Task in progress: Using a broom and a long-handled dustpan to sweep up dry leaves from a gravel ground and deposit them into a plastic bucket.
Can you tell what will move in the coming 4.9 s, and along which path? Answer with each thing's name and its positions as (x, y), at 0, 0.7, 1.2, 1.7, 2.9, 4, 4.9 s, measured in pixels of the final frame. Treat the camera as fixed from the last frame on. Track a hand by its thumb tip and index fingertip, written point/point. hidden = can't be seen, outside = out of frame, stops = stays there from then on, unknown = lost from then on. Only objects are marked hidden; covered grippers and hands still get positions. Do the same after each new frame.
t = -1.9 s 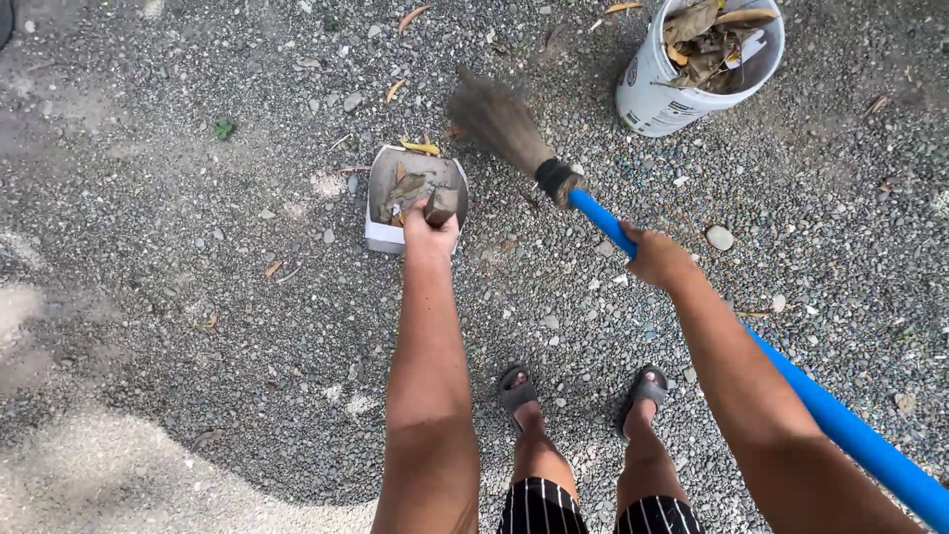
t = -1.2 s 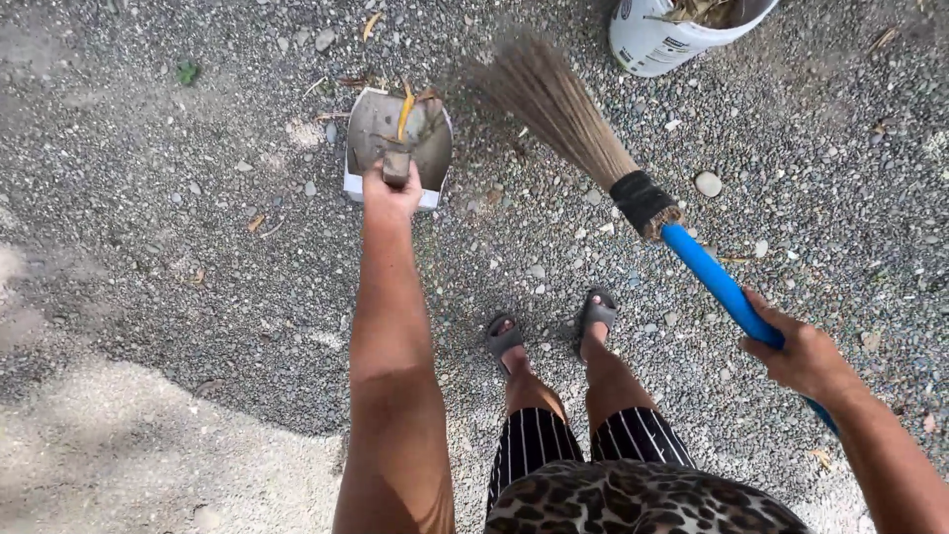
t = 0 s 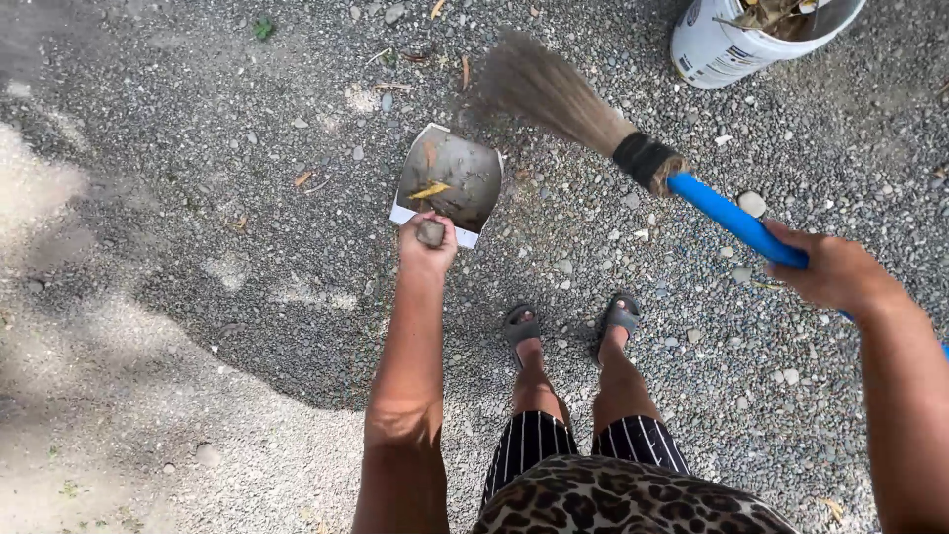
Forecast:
stick broom with blue handle: (682, 184) (645, 188) outside (631, 60) (511, 85) (345, 178) (657, 77)
white dustpan with long wooden handle: (448, 185) (422, 182) (398, 130) (403, 113) (364, 146) (278, 258) (424, 12)
pile of dry leaves: (433, 190) (422, 200) (426, 152) hidden (347, 138) (301, 264) (408, 31)
left hand: (427, 217)/(425, 215) (390, 196)/(398, 192) (374, 135)/(380, 129) (385, 130)/(386, 115) (347, 151)/(351, 145) (259, 265)/(248, 260) (378, 48)/(371, 54)
right hand: (770, 271)/(766, 222) (780, 246)/(754, 196) (636, 48)/(630, 16) (784, 48)/(735, 14) (565, 136)/(574, 111) (411, 201)/(394, 171) (676, 191)/(696, 158)

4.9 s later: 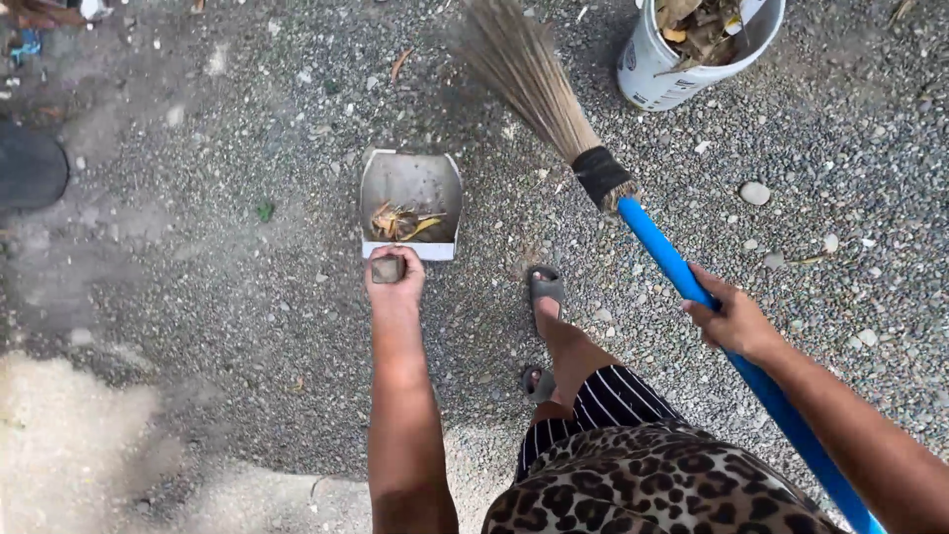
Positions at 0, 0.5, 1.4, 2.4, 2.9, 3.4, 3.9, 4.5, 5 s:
stick broom with blue handle: (630, 209) (680, 24) outside outside outside outside (582, 84) outside (345, 34)
white dustpan with long wooden handle: (411, 205) (490, 71) outside outside outside outside (378, 13) (247, 33) (237, 28)
pile of dry leaves: (403, 224) (474, 81) (424, 5) outside outside (384, 4) (356, 23) (240, 47) (241, 10)
left hand: (384, 248)/(380, 255) (467, 108)/(456, 109) (418, 12)/(415, 17) outside outside/(408, 5) (424, 9)/(414, 18) (387, 42)/(373, 52) (254, 53)/(267, 51) (207, 32)/(219, 39)
right hand: (688, 304)/(692, 264) (682, 128)/(704, 94) outside unknown

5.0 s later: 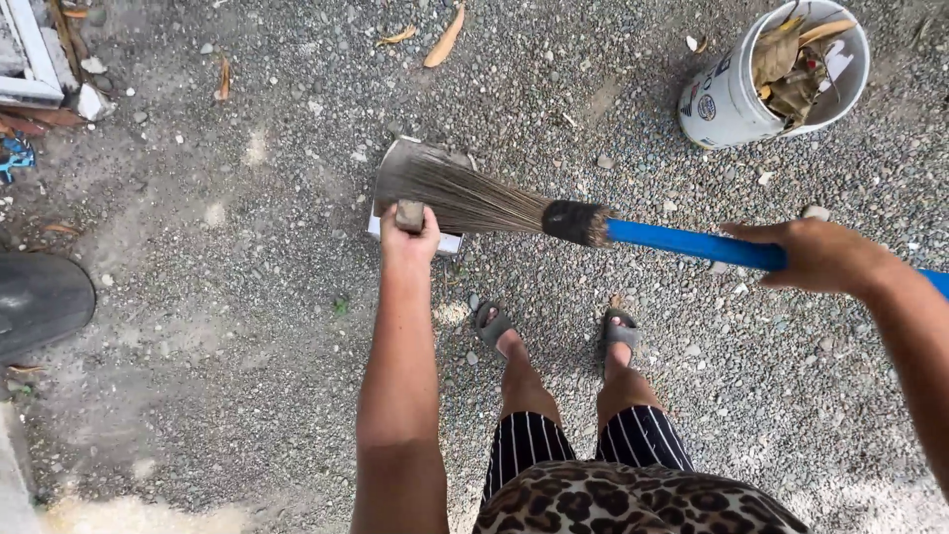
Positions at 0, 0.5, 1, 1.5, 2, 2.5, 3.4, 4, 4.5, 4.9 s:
stick broom with blue handle: (620, 231) (685, 78) outside (633, 7) outside outside outside (598, 25) (666, 128) outside
white dustpan with long wooden handle: (423, 194) (417, 123) (428, 65) (424, 50) (430, 38) (422, 43) (426, 31) (417, 57) (458, 54) (539, 18)
pile of dry leaves: (433, 179) (416, 135) (452, 66) (446, 58) (437, 37) (410, 45) (425, 25) (410, 64) (446, 59) (530, 28)
left hand: (393, 205)/(400, 206) (389, 148)/(391, 148) (417, 54)/(414, 58) (407, 47)/(409, 49) (422, 34)/(414, 39) (427, 45)/(422, 47) (419, 34)/(417, 41) (456, 77)/(453, 85) (459, 92)/(451, 94) (494, 35)/(490, 35)
right hand: (762, 285)/(720, 230) (770, 175)/(774, 119) outside (768, 15)/outside outside outside outside (679, 74)/(664, 54) (755, 238)/(752, 181) (760, 62)/(751, 18)

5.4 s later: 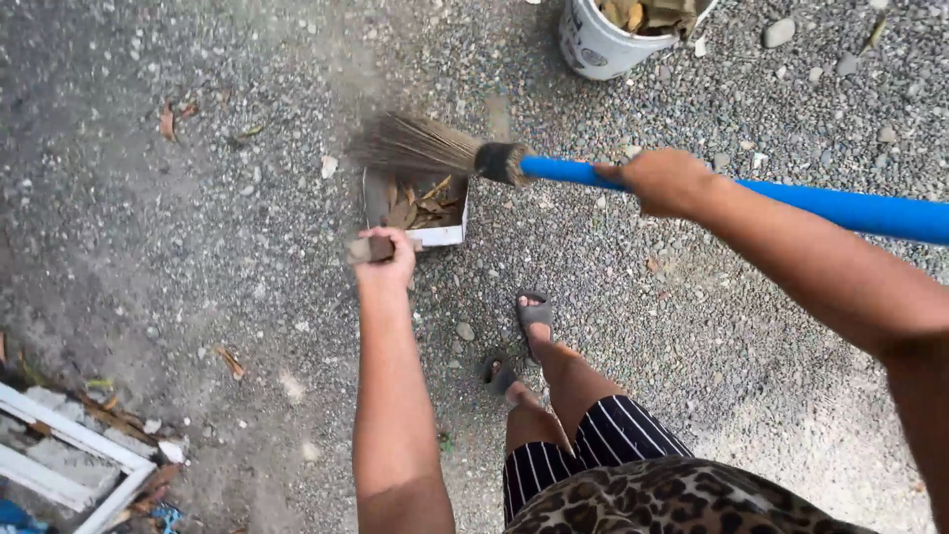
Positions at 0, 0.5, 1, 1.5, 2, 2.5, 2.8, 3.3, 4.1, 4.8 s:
stick broom with blue handle: (535, 168) (682, 134) (529, 219) (477, 375) (481, 390) (455, 310) (415, 165) (257, 275) (175, 144) (308, 89)
white dustpan with long wooden handle: (417, 197) (423, 134) (406, 89) (404, 95) (427, 99) (416, 56) (423, 20) (399, 2) outside outside
pile of dry leaves: (420, 205) (419, 145) (397, 90) (388, 94) (413, 97) (407, 53) (413, 10) outside outside outside
left hand: (360, 238)/(359, 247) (389, 193)/(379, 198) (370, 103)/(363, 103) (385, 136)/(381, 130) (398, 134)/(395, 131) (392, 69)/(392, 68) (389, 61)/(387, 58) (358, 4)/outside outside outside
right hand: (645, 192)/(619, 179) (773, 254)/(762, 204) (555, 350)/(575, 295) (410, 490)/(463, 460) (439, 485)/(477, 437) (368, 367)/(421, 367) (322, 218)/(368, 211) (78, 363)/(177, 363) (0, 174)/(101, 202) (219, 142)/(275, 139)

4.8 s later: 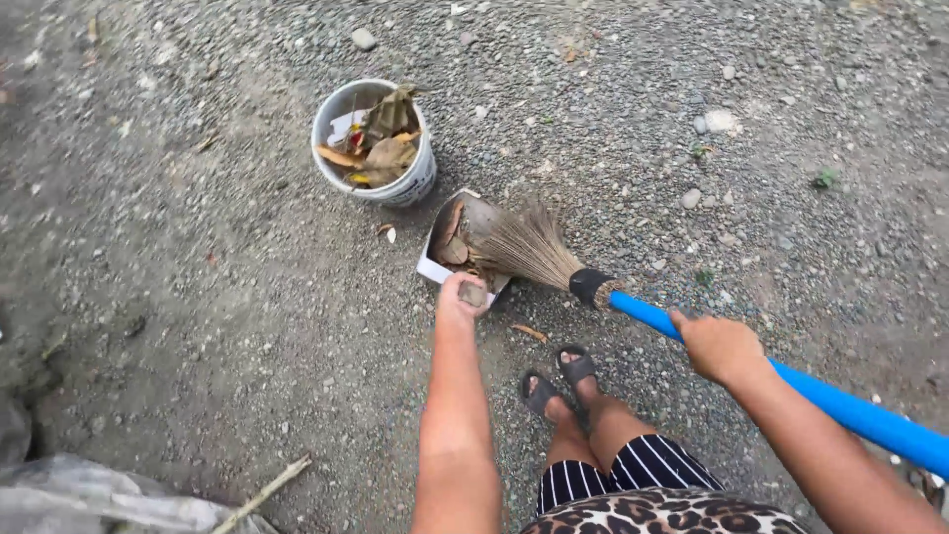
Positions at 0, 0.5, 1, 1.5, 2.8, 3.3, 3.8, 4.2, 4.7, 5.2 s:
stick broom with blue handle: (621, 301) (620, 274) (537, 326) (486, 382) (226, 411) (171, 370) (130, 322) (67, 301) (53, 300) (38, 314)
white dustpan with long wooden handle: (469, 248) (464, 239) (441, 239) (422, 241) (137, 61) (136, 48) outside outside (166, 2) outside
pile of dry leaves: (455, 245) (460, 227) (405, 236) (380, 242) outside outside outside outside outside outside
left hand: (474, 285)/(468, 283) (419, 277)/(415, 280) (421, 287)/(415, 288) (419, 296)/(415, 290) (29, 170)/(38, 165) (11, 143)/(21, 134) outside outside outside outside
right hand: (701, 345)/(672, 314) (699, 317)/(673, 289) (573, 403)/(565, 353) (486, 487)/(504, 431) (114, 527)/(179, 502) (76, 469)/(134, 453) outside/(50, 388) outside outside outside

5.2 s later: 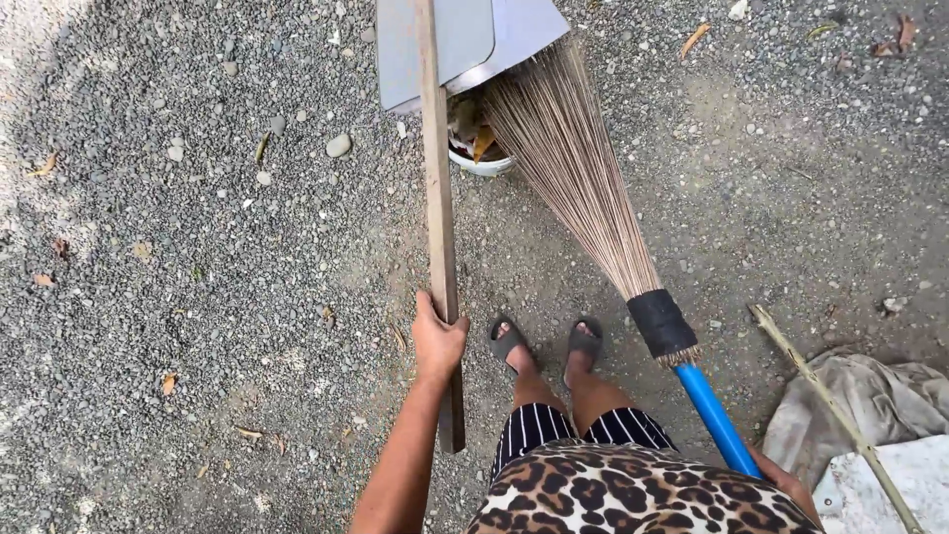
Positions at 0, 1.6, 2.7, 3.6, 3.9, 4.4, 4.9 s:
stick broom with blue handle: (687, 372) (801, 259) (656, 107) (567, 155) (582, 147) (456, 206) (449, 213)
white dustpan with long wooden handle: (460, 44) (410, 172) (451, 232) (426, 228) (425, 240) stops
left hand: (465, 321)/(442, 309) (392, 211)/(397, 216) (413, 197)/(421, 214) (308, 185)/(337, 187) (294, 185)/(315, 191) (378, 208)/(345, 152) (372, 217)/(354, 206)
right hand: (736, 485)/(745, 442) (942, 338)/(913, 286) (656, 139)/(661, 131) (605, 165)/(592, 173) (604, 153)/(595, 165) (427, 253)/(422, 249) (526, 303)/(513, 277)

